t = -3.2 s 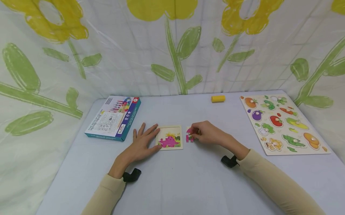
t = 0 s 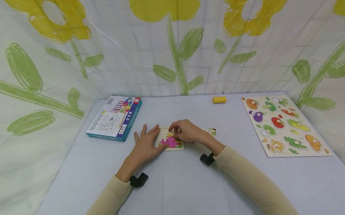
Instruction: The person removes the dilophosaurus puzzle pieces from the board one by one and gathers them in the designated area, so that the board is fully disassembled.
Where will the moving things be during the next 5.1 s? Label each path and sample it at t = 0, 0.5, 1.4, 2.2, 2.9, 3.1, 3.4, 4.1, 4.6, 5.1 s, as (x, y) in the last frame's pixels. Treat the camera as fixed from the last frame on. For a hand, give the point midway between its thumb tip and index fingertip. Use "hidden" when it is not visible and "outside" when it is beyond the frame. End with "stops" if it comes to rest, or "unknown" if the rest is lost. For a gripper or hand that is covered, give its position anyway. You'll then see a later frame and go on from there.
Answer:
pink and yellow jigsaw piece: (171, 139) (171, 139) (181, 138) (202, 140) (202, 141) (202, 141) (202, 141) (202, 141) hidden hidden
right hand: (169, 135) (168, 134) (180, 134) (203, 136) (201, 137) (201, 138) (201, 137) (200, 138) (188, 138) (177, 139)

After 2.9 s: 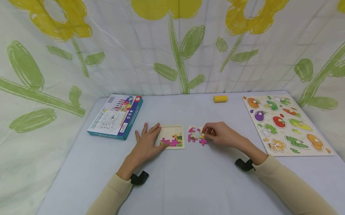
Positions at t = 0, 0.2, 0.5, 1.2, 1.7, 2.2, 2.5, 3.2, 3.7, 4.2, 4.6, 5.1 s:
green and yellow jigsaw edge piece: (178, 136) (178, 136) (178, 136) (178, 136) (178, 136) (178, 136) (178, 136) (178, 136) (178, 136) (185, 136) (199, 135) (212, 137)
right hand: (202, 136) (202, 137) (202, 136) (201, 137) (189, 137) (178, 138) (177, 138) (177, 135) (178, 134) (186, 134) (200, 133) (213, 136)

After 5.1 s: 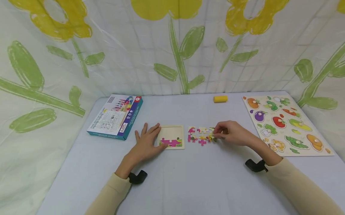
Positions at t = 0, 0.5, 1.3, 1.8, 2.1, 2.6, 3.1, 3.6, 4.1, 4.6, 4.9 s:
right hand: (213, 137) (214, 139) (213, 140) (212, 137) (201, 137) (176, 140) (165, 141) (164, 142) (164, 142) (163, 141) (161, 139)

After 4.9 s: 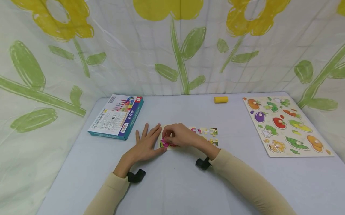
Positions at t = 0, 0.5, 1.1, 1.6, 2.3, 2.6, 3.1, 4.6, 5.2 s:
pink jigsaw piece with green corner: (164, 143) (166, 143) (182, 141) (192, 147) (192, 149) stops
right hand: (162, 140) (164, 138) (183, 138) (191, 144) (190, 146) (190, 145) (188, 143) (173, 144) (173, 144)

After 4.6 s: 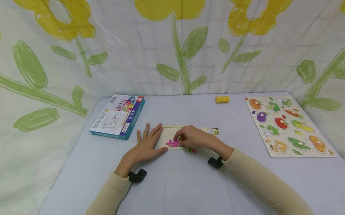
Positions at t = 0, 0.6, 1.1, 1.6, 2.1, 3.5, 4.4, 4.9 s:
mostly pink jigsaw edge piece: (173, 143) (173, 143) (172, 144) (172, 143) (181, 143) (204, 151) stops
right hand: (175, 144) (174, 144) (173, 143) (172, 142) (182, 142) (205, 150) stops

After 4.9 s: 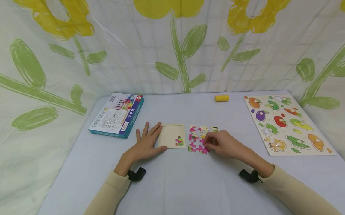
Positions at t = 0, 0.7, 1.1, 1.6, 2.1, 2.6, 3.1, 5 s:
right hand: (202, 146) (181, 142) (177, 141) (177, 142) (177, 141) (177, 139) (183, 139) unknown

